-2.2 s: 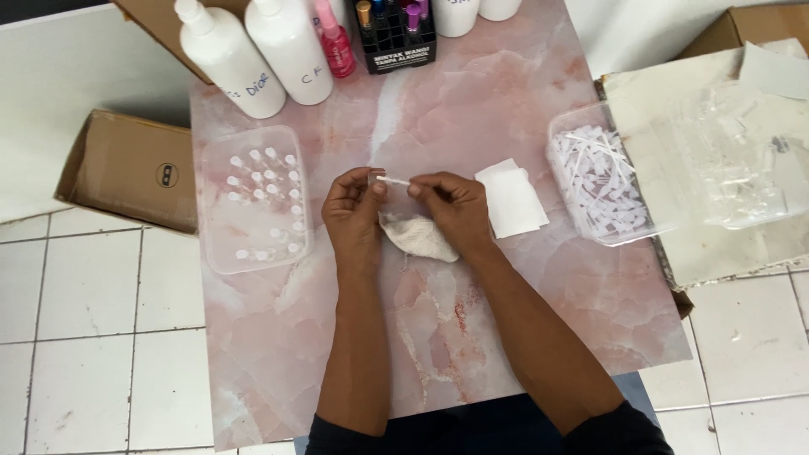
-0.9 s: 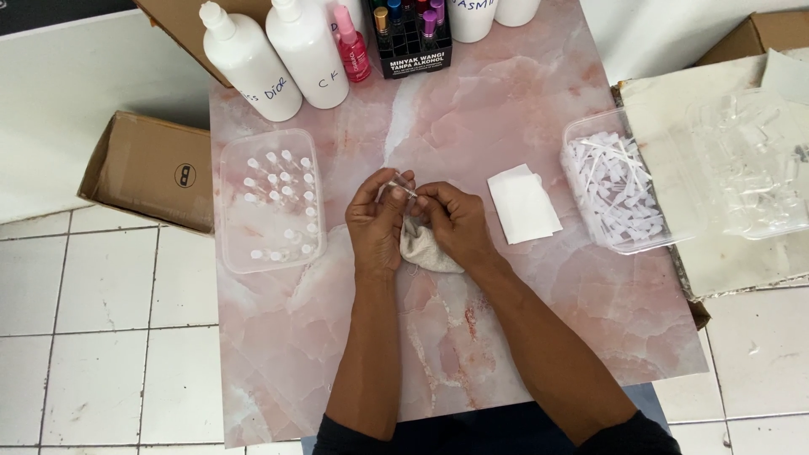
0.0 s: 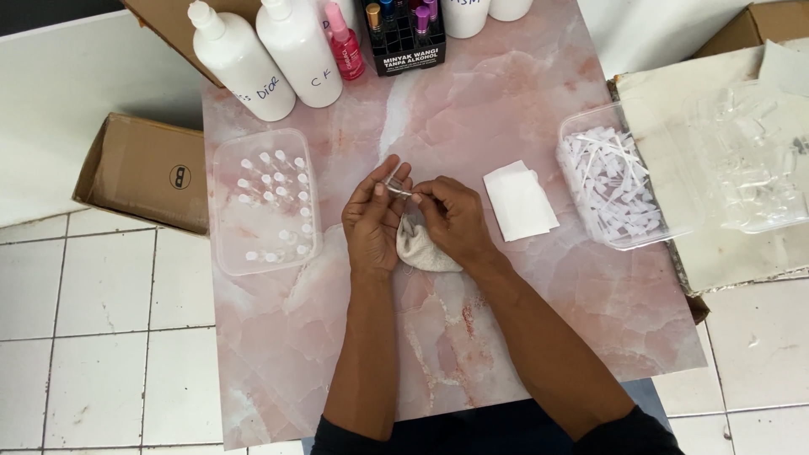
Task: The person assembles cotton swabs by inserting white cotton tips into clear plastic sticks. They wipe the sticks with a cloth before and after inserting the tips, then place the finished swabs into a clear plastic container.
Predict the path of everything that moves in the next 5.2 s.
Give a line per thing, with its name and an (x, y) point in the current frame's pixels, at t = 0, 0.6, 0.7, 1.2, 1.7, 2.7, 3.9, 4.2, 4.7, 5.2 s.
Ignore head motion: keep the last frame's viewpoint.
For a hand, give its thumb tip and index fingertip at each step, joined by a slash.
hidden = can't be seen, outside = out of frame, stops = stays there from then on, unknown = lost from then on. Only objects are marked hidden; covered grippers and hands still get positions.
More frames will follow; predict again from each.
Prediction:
white cotton swab stick: (406, 192) (413, 179) (412, 182) (422, 184) (413, 189) (415, 181) (412, 190) (414, 187) (417, 189) (421, 188)
left hand: (384, 182)/(388, 165) (393, 188)/(388, 158) (372, 179)/(379, 161) (407, 192)/(406, 174) (384, 177)/(404, 178) (404, 196)/(384, 167) (389, 182)/(395, 175) (411, 195)/(392, 162) (414, 202)/(404, 178) (413, 198)/(409, 183)
right hand: (417, 190)/(410, 196) (430, 182)/(420, 189) (430, 183)/(420, 189) (435, 180)/(426, 187) (426, 183)/(419, 191) (439, 179)/(429, 162) (429, 185)/(421, 194) (435, 183)/(426, 188) stops

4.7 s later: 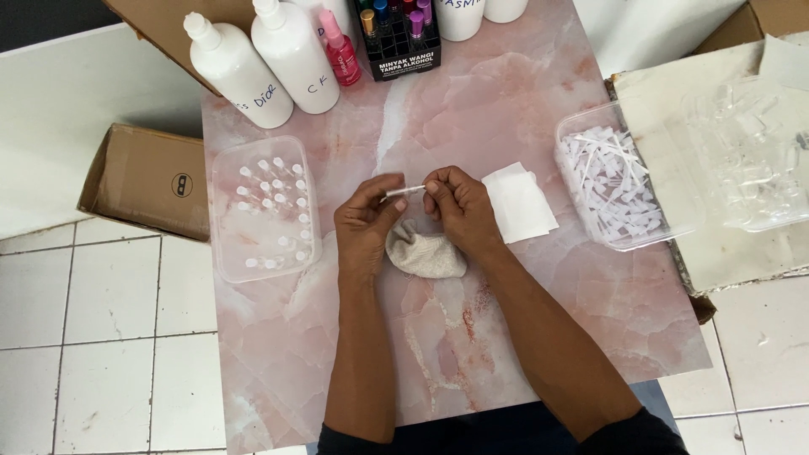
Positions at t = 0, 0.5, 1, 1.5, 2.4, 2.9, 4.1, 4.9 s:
white cotton swab stick: (412, 188) (416, 188) (417, 188) (397, 195) (427, 181) (431, 181) (423, 181) (418, 176)
small clear plastic tube: (391, 195) (395, 197) (400, 195) (374, 189) (408, 192) (403, 197) (405, 185) (392, 187)
left hand: (409, 202)/(398, 178) (409, 198)/(404, 183) (401, 190)/(402, 179) (390, 192)/(372, 171) (422, 193)/(414, 175) (400, 183)/(420, 185) (410, 195)/(403, 181) (402, 189)/(403, 172)
right hand: (430, 182)/(421, 189) (431, 181)/(422, 188) (429, 181)/(422, 189) (408, 201)/(404, 202) (431, 177)/(429, 172) (436, 175)/(437, 165) (425, 180)/(430, 171) (424, 172)/(428, 163)

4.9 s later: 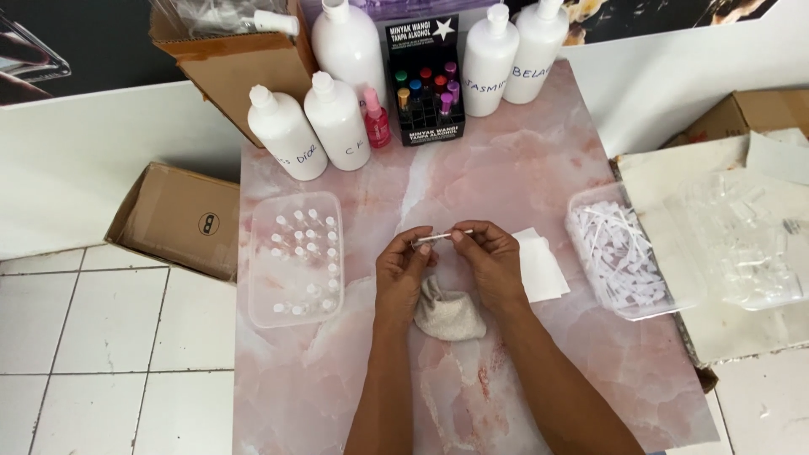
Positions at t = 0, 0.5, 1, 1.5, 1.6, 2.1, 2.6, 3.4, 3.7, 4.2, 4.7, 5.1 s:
white cotton swab stick: (444, 235) (447, 237) (435, 237) (431, 235) (430, 237) (462, 230) (431, 238) (440, 245) (433, 235) (434, 236) (439, 236) (444, 232)
left hand: (428, 246)/(429, 230) (428, 243)/(427, 232) (426, 240)/(418, 232) (420, 238)/(411, 229) (423, 239)/(413, 228) (435, 243)/(428, 236) (424, 241)/(421, 233) (436, 247)/(431, 239) (423, 243)/(418, 228) stops
right hand: (450, 232)/(453, 224) (451, 234)/(454, 226) (439, 236)/(436, 231) (441, 239)/(437, 236) (438, 239)/(432, 238) (480, 217)/(463, 219) (447, 245)/(429, 232) (445, 244)/(441, 232) (452, 238)/(439, 222) (448, 239)/(435, 244) (449, 234)/(440, 235) (459, 229)/(444, 226)

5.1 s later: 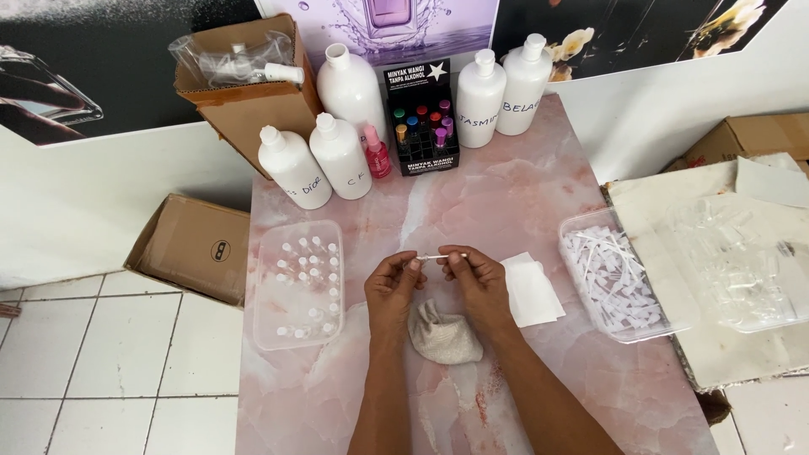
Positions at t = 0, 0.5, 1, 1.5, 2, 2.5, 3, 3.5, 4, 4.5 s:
white cotton swab stick: (440, 257) (436, 261) (420, 262) (421, 262) (428, 266) (426, 270) (431, 263) (440, 265) (431, 260) (433, 259)
small clear plastic tube: (415, 260) (417, 263) (403, 257) (398, 257) (414, 266) (412, 269) (408, 265) stops
left hand: (417, 260)/(416, 254) (425, 265)/(421, 254) (419, 264)/(407, 243) (407, 260)/(397, 247) (414, 257)/(419, 263) (413, 258)/(420, 257) (413, 261)/(413, 253) (424, 266)/(419, 253) (428, 268)/(420, 255) (418, 266)/(413, 253)
right hand: (454, 254)/(440, 251) (444, 259)/(438, 254) (432, 274)/(421, 274) (436, 270)/(425, 271) (437, 265)/(429, 264) (439, 268)/(430, 271) (445, 261)/(436, 263) (429, 271)/(427, 267) (448, 256)/(441, 254) (451, 257)/(441, 260)

